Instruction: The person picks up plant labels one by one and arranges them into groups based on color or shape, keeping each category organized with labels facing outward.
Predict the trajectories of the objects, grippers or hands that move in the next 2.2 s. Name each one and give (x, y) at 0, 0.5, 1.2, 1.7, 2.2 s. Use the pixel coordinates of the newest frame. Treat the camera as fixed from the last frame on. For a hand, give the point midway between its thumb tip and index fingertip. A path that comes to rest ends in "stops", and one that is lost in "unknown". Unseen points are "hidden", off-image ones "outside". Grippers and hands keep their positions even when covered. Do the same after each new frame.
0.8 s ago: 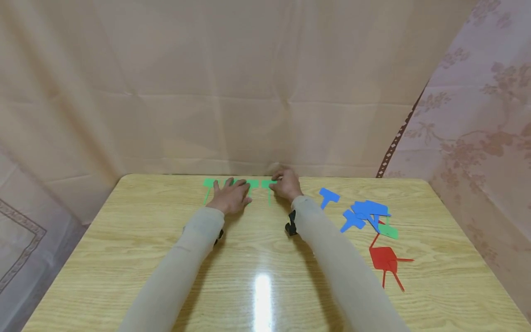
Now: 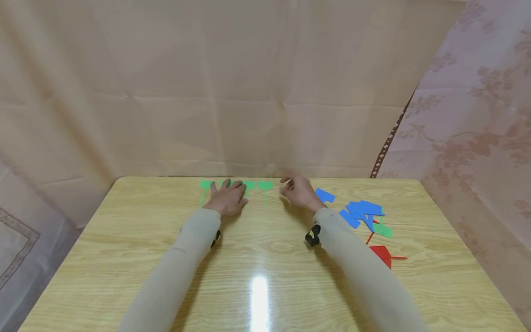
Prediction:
left hand: (248, 193) (247, 193) (248, 193) (257, 193) (266, 197)
right hand: (281, 186) (288, 190) (293, 188) (304, 190) (317, 196)

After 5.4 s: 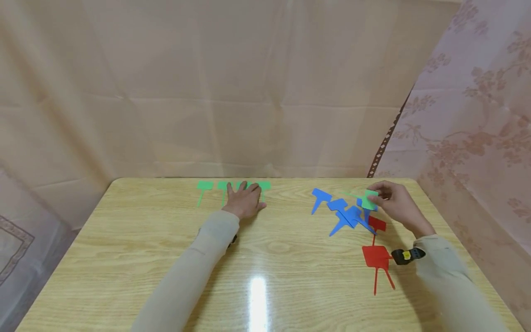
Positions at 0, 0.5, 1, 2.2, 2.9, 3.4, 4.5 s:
green plant label: (368, 199) (320, 191) (294, 188) (282, 189) stops
right hand: (368, 193) (320, 189) (294, 185) (287, 187) (287, 185) (292, 181) (328, 197)

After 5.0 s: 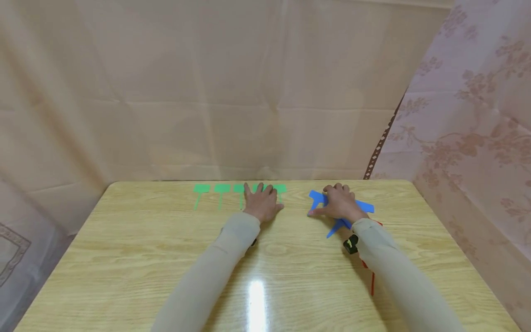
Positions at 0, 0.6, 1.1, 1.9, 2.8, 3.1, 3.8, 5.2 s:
blue T-shaped plant label: (317, 198) (317, 198) (318, 198) (302, 203) (211, 229) (198, 228) (191, 225) (195, 222)

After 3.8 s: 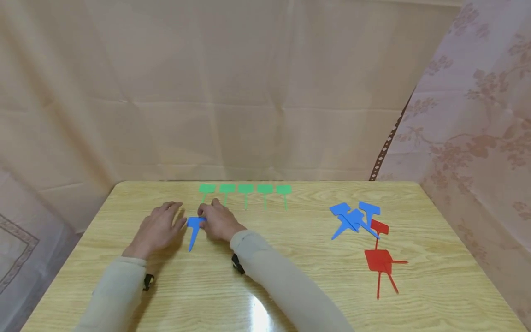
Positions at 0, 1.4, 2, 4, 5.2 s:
blue T-shaped plant label: (341, 210) (341, 210) (345, 214) (314, 223) (225, 231)
left hand: (186, 211) (197, 231) unknown
right hand: (200, 220) (337, 212) (346, 218) (316, 216) (230, 225)

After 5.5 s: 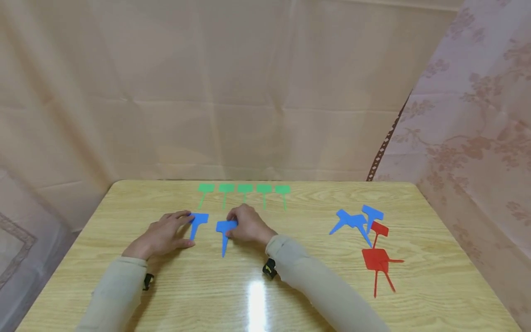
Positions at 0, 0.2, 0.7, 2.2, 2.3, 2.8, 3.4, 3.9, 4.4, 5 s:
blue T-shaped plant label: (358, 222) (358, 222) (358, 222) (358, 222) (358, 222) (358, 222) (358, 222) (365, 225) (369, 231) (369, 230)
right hand: (227, 227) (228, 227) (225, 222) (269, 227) (274, 228) (300, 228) (347, 226) (361, 232) (364, 234) (368, 234)

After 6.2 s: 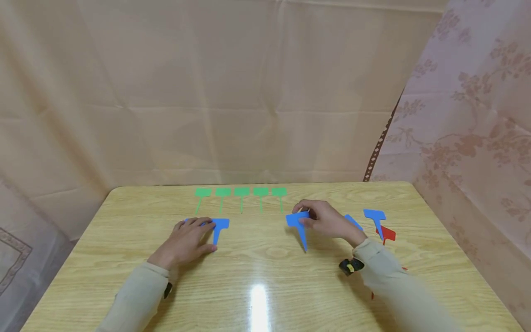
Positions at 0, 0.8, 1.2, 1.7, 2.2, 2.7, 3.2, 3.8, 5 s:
blue T-shaped plant label: (298, 222) (246, 227) (238, 231) (239, 229) (241, 228) stops
blue T-shaped plant label: (353, 222) (353, 222) (353, 222) (353, 222) (353, 222) (353, 222) (353, 222) (353, 222) (340, 219)
right hand: (297, 217) (248, 223) (244, 223) (243, 227) (243, 225) (244, 224) (247, 222) (286, 222) (343, 224)

